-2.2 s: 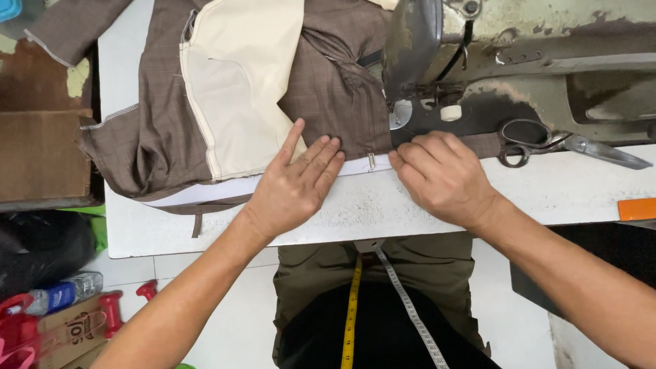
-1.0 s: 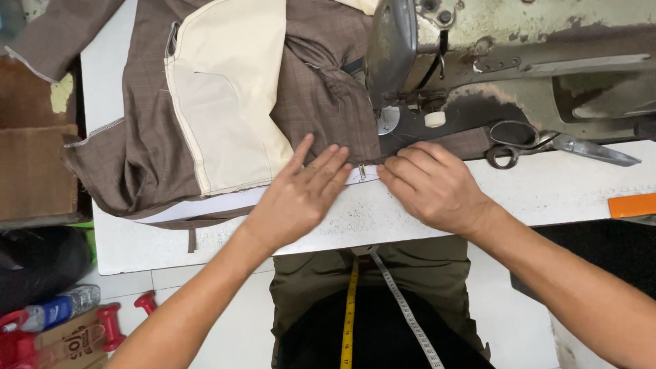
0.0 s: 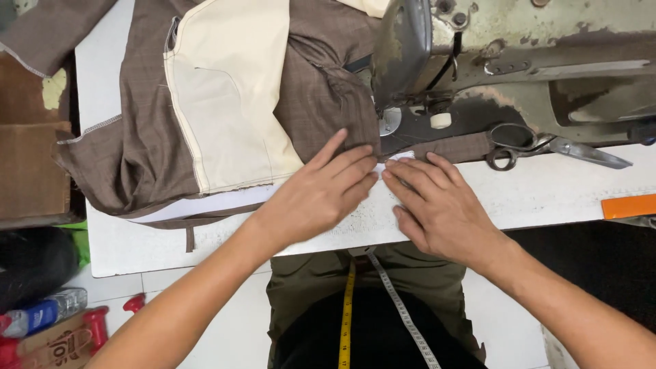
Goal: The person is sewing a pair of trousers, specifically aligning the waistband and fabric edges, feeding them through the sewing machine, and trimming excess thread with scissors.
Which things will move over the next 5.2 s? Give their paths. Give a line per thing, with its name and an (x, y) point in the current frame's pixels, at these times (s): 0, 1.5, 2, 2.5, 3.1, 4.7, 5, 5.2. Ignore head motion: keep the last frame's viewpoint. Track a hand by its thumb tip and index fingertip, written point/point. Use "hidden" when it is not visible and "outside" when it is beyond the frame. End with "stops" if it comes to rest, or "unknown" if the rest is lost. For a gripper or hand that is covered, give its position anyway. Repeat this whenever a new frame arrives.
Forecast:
brown trousers: (231, 113) (222, 103) (219, 103) (219, 98) (218, 88) (223, 82) (217, 83) (177, 99)
metal tailor's scissors: (548, 146) (548, 146) (548, 146) (548, 146) (548, 146) (548, 146) (548, 146) (560, 161)
left hand: (363, 189)/(369, 177) (371, 144)/(370, 138) (369, 144)/(368, 138) (366, 143)/(368, 137) (363, 120)/(365, 119) (369, 129)/(364, 100) (331, 124)/(332, 81) (290, 154)/(286, 113)
right hand: (393, 207)/(381, 176) (411, 115)/(426, 112) (390, 127)/(390, 126) (455, 133)/(456, 122) (602, 158)/(629, 129) unknown

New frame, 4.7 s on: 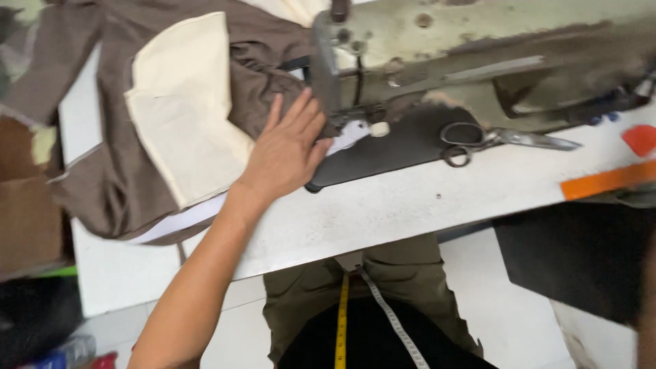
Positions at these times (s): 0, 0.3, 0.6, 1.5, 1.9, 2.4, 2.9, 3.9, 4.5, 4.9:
brown trousers: (190, 118) (183, 120) (149, 138) (150, 157) (152, 157) (154, 152) (163, 150) (166, 166) outside (401, 312)
metal tailor's scissors: (497, 138) (497, 138) (509, 150) (453, 227) (412, 260) (343, 205) (339, 207) (496, 150) stops
left hand: (331, 143)/(324, 117) (294, 143)/(291, 104) (261, 175)/(253, 138) (255, 174)/(251, 170) (252, 173)/(249, 170) (253, 169)/(251, 167) (265, 171)/(260, 167) (309, 252)/(264, 192) outside (382, 253)/(387, 253)

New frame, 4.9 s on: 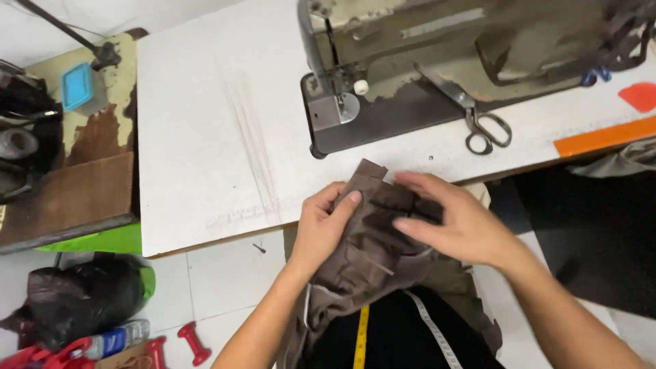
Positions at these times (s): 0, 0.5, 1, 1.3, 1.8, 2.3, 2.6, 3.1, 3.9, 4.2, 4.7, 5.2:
brown trousers: (374, 246) (362, 235) (363, 231) (362, 230) (360, 236) (359, 238) (352, 242) (359, 240) (363, 242) (367, 248) (368, 241) (392, 213)
left hand: (355, 192)/(363, 196) (339, 176)/(346, 178) (346, 176)/(352, 172) (350, 171)/(350, 170) (348, 166)/(350, 175) (345, 178)/(346, 178) (335, 168)/(339, 161) (353, 173)/(350, 183) (355, 179)/(355, 186) (365, 193)/(360, 201) (361, 167)/(359, 186) (334, 213)/(335, 209)
right hand: (397, 223)/(396, 174) (354, 180)/(356, 148) (353, 174)/(350, 161) (358, 175)/(354, 174) (362, 187)/(358, 171) (371, 169)/(367, 163) (376, 189)/(366, 183) (364, 189)/(358, 172) (360, 192)/(358, 177) (365, 198)/(360, 202) (372, 199)/(371, 172) (529, 87)/(536, 91)

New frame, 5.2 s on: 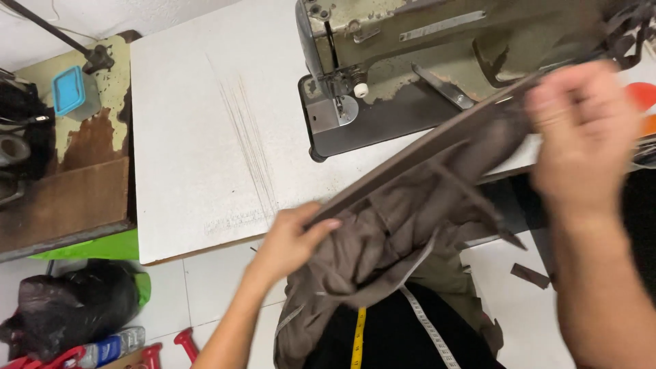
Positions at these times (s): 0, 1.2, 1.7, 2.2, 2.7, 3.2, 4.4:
brown trousers: (395, 220) (381, 296) (388, 291) (370, 234) (352, 208) (347, 200) (351, 209)
left hand: (335, 220)/(336, 216) (373, 363)/(370, 355) outside/(390, 362) (314, 204)/(302, 207) (310, 187)/(311, 192) (329, 161)/(321, 168) (335, 166)/(333, 154)
right hand: (532, 92)/(538, 96) (568, 321)/(563, 304) (538, 268)/(541, 265) (480, 152)/(480, 164) (416, 134)/(415, 109) (386, 128)/(381, 107) (351, 160)/(348, 154)

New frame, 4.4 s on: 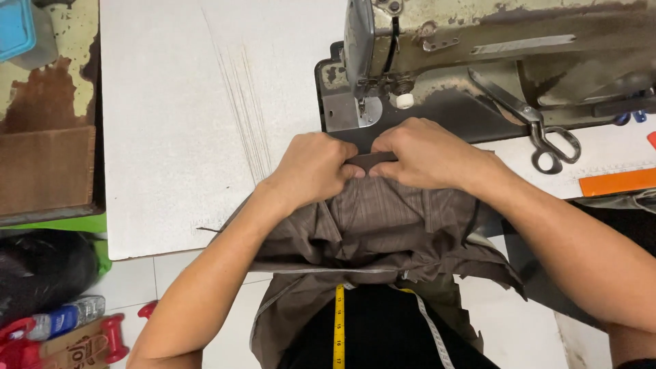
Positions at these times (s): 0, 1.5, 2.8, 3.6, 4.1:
brown trousers: (369, 225) (364, 213) (303, 180) (314, 183) (316, 181)
left hand: (356, 175)/(353, 158) (365, 158)/(352, 164) (345, 123)/(345, 94) (367, 141)/(353, 92) (375, 132)/(336, 135)
right hand: (378, 173)/(373, 164) (377, 162)/(395, 153) (341, 170)/(356, 132) (371, 119)/(371, 120) (390, 98)/(395, 102)

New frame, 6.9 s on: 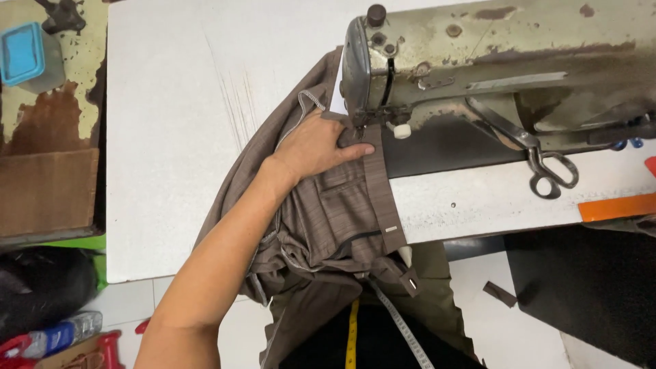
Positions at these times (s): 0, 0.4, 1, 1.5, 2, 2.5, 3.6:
brown trousers: (313, 200) (316, 199) (316, 180) (241, 178) (231, 140) (216, 145) (196, 148)
left hand: (367, 153)/(339, 142) (208, 45)/(190, 29) (373, 273)/(358, 240) (96, 205)/(66, 216) (241, 263)/(240, 241) (371, 202)/(362, 182) (357, 181)/(350, 197)

